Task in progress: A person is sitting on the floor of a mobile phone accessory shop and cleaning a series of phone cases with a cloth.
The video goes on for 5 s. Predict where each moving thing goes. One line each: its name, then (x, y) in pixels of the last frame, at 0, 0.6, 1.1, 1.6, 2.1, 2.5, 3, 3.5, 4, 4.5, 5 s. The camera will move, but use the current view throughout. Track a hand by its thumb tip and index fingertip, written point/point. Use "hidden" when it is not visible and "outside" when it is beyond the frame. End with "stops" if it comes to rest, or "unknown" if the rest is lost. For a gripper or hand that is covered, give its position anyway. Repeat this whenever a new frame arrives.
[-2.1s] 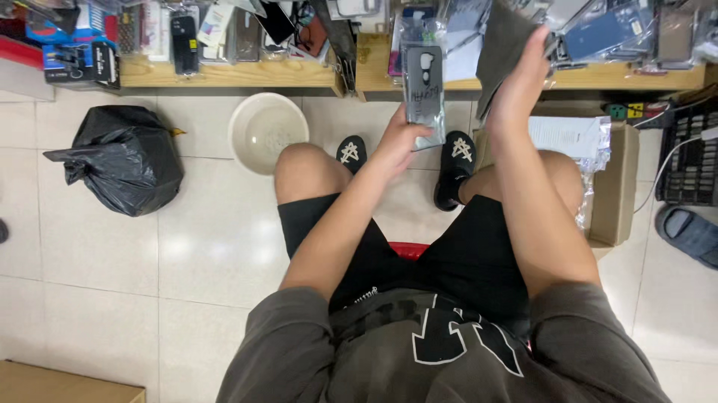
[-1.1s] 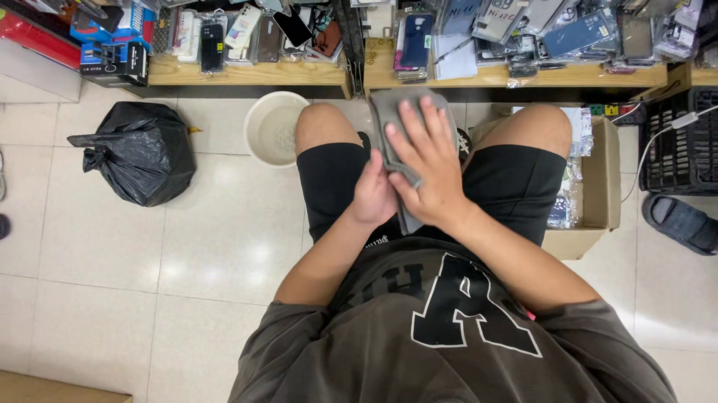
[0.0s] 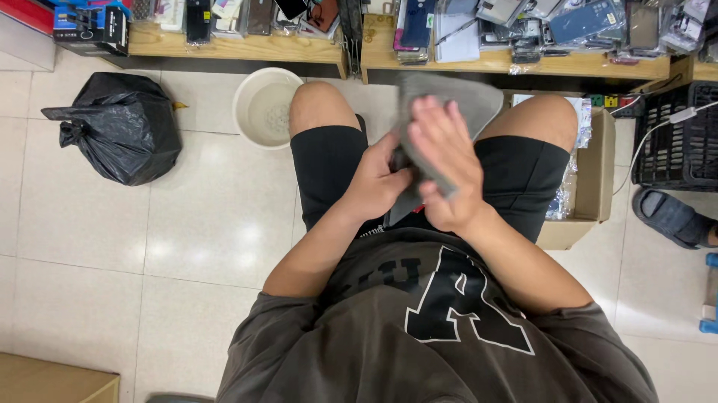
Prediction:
gray cleaning cloth: (447, 121) (415, 150) (431, 132) (447, 135) (421, 143) (450, 144) (458, 112) (394, 137) (433, 78) (405, 134) (420, 111)
gray phone case in plastic sleeve: (402, 193) (404, 194) (407, 195) (386, 149) (370, 118) (381, 101) (385, 121) (370, 89) (406, 144) (391, 113) (391, 119)
left hand: (412, 170)/(424, 131) (406, 174)/(419, 136) (411, 172)/(421, 129) (381, 134)/(374, 106) (361, 90)/(350, 75) (380, 111)/(350, 76) (399, 130)/(382, 101) (351, 103)/(388, 75) (401, 160)/(409, 137) (387, 137)/(383, 91) (405, 138)/(414, 137)
right hand: (424, 191)/(408, 126) (386, 220)/(353, 175) (422, 188)/(399, 122) (484, 108)/(476, 117) (422, 162)/(413, 137) (475, 119)/(459, 122) (466, 113)/(470, 86) (376, 207)/(360, 156) (447, 74)/(425, 44) (402, 170)/(393, 122) (383, 171)/(369, 118)

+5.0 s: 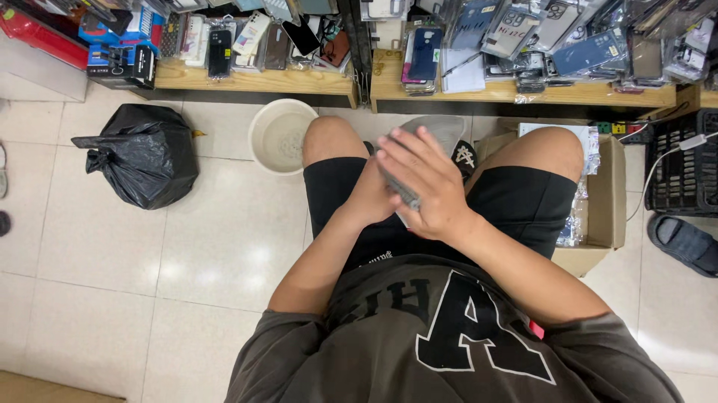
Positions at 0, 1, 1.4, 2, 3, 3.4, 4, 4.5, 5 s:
gray cleaning cloth: (424, 146) (468, 142) outside outside outside outside outside hidden hidden
gray phone case in plastic sleeve: (397, 152) (397, 163) (398, 167) (393, 98) (437, 88) (422, 68) (419, 82) (432, 78) hidden
stack of packaged phone cases: (422, 58) (422, 58) (422, 58) (422, 58) (422, 58) (422, 58) (419, 82) (424, 77) (359, 136)
left hand: (410, 169)/(419, 168) (400, 148)/(405, 140) (391, 145)/(394, 139) (380, 79)/(378, 68) (403, 85)/(400, 89) (403, 73)/(390, 78) (425, 66)/(409, 80) (438, 71)/(403, 66) (376, 188)/(316, 108)
right hand: (389, 204)/(376, 154) (504, 103)/(486, 116) outside outside (447, 94)/(451, 90) (434, 73)/(441, 69) (417, 74)/(433, 79) (434, 83)/(428, 82) (359, 196)/(392, 106)

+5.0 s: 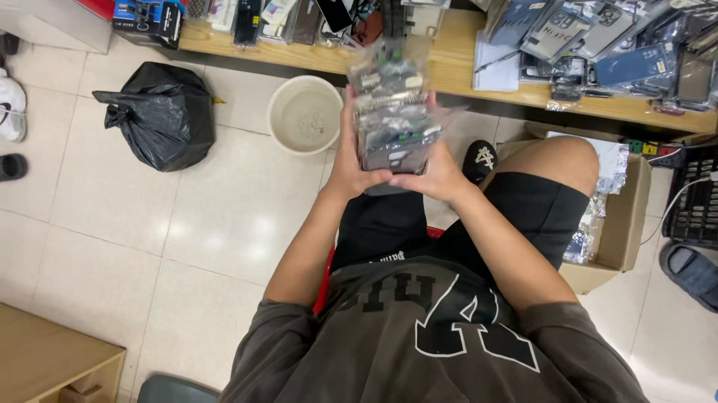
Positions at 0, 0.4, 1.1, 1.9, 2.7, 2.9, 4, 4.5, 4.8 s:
stack of packaged phone cases: (393, 123) (385, 128) (427, 213) (426, 213) (426, 212) (426, 213) (430, 210) (436, 205) (436, 203)
left hand: (403, 181)/(352, 87) (382, 169)/(373, 121) (382, 188)/(415, 177) (358, 199)/(392, 192) (358, 201)/(393, 196) (358, 201)/(394, 197) (379, 187)/(418, 187) (387, 181)/(430, 182) (391, 179)/(433, 182)
right hand: (382, 185)/(430, 95) (373, 186)/(439, 100) (458, 239)/(475, 204) (471, 227)/(457, 218) (442, 237)/(458, 216) (442, 236)/(455, 217) (449, 232)/(434, 222) (431, 231)/(436, 212) (431, 229)/(422, 218)

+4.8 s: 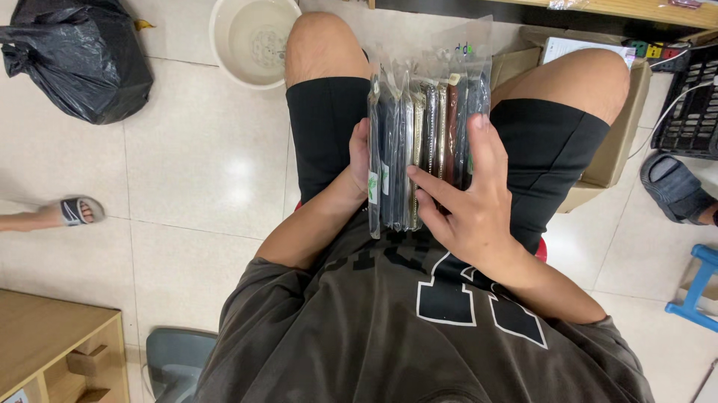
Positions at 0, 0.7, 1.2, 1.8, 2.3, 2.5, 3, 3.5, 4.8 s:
stack of packaged phone cases: (426, 151) (429, 147) (423, 141) (344, 131) (326, 112) (325, 129) (338, 113) (375, 164) (353, 172)
yellow rubber band: hidden hidden hidden hidden hidden outside outside (448, 63) (456, 109)
left hand: (368, 119)/(419, 118) (372, 123)/(420, 125) (373, 127)/(403, 126) (269, 120)/(316, 81) (351, 112)/(282, 35) (346, 92)/(283, 23) (332, 145)/(276, 81) (334, 196)/(292, 126) (328, 205)/(304, 140)
right hand: (422, 184)/(410, 173) (406, 188)/(402, 168) (393, 187)/(419, 149) (352, 192)/(376, 80) outside outside outside (426, 68)/(434, 63) (449, 101)/(451, 93)

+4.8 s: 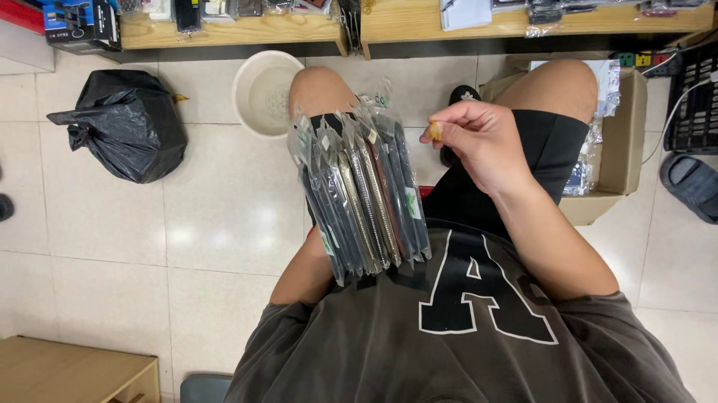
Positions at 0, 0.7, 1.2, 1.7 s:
stack of packaged phone cases: (361, 199) (392, 200) (396, 198) (401, 203)
left hand: (341, 231)/(316, 175) (346, 234)/(330, 181) stops
right hand: (429, 126)/(430, 119) (418, 133)/(422, 134) (432, 131)/(432, 137) (421, 139)/(432, 139)

